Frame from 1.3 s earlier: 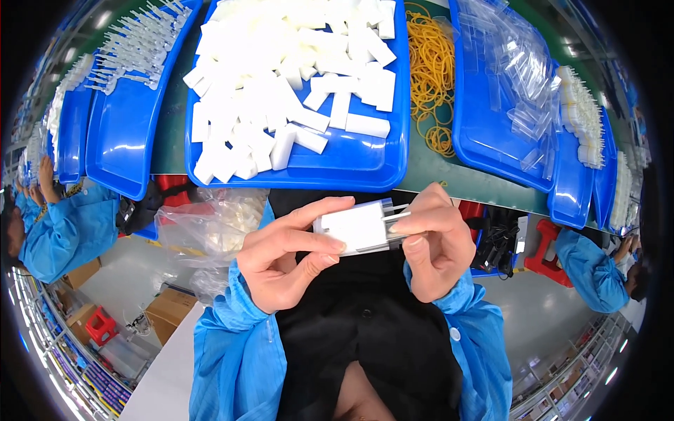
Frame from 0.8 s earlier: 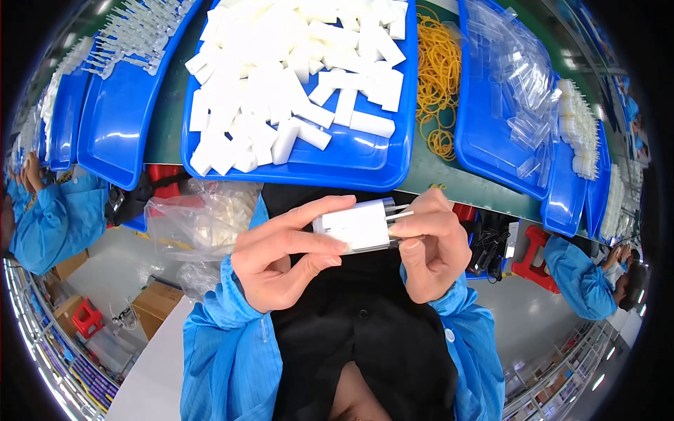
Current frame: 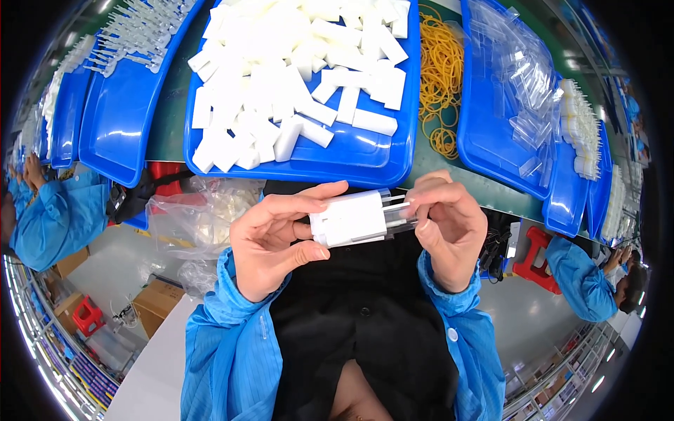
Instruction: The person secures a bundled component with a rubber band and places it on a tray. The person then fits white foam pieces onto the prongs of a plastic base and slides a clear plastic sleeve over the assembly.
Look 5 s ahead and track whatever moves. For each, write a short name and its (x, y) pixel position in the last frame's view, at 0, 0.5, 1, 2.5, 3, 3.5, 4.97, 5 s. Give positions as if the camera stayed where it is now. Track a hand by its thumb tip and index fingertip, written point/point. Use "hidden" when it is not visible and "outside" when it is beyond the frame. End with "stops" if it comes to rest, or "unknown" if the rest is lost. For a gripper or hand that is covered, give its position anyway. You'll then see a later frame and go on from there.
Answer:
white foam and pronged plastic base assembly: (352, 219) (359, 223) (359, 226) (358, 219) (365, 218) (367, 214) (350, 206) (350, 206)
clear plastic sleeve: hidden hidden hidden hidden (542, 161) (513, 179) (402, 214) (402, 215)
left hand: (331, 262)/(321, 203) (338, 254)/(339, 185) (340, 259)/(341, 191) (330, 235)/(337, 188) (332, 226)/(346, 187) (341, 233)/(353, 193) (329, 227)/(336, 200) (329, 227)/(337, 200)
right hand: (410, 226)/(417, 198) (405, 244)/(410, 215) (384, 257)/(396, 229) (529, 161)/(536, 169) (527, 160)/(537, 169) (526, 185)/(527, 173) (410, 222)/(426, 205) (409, 222)/(426, 204)

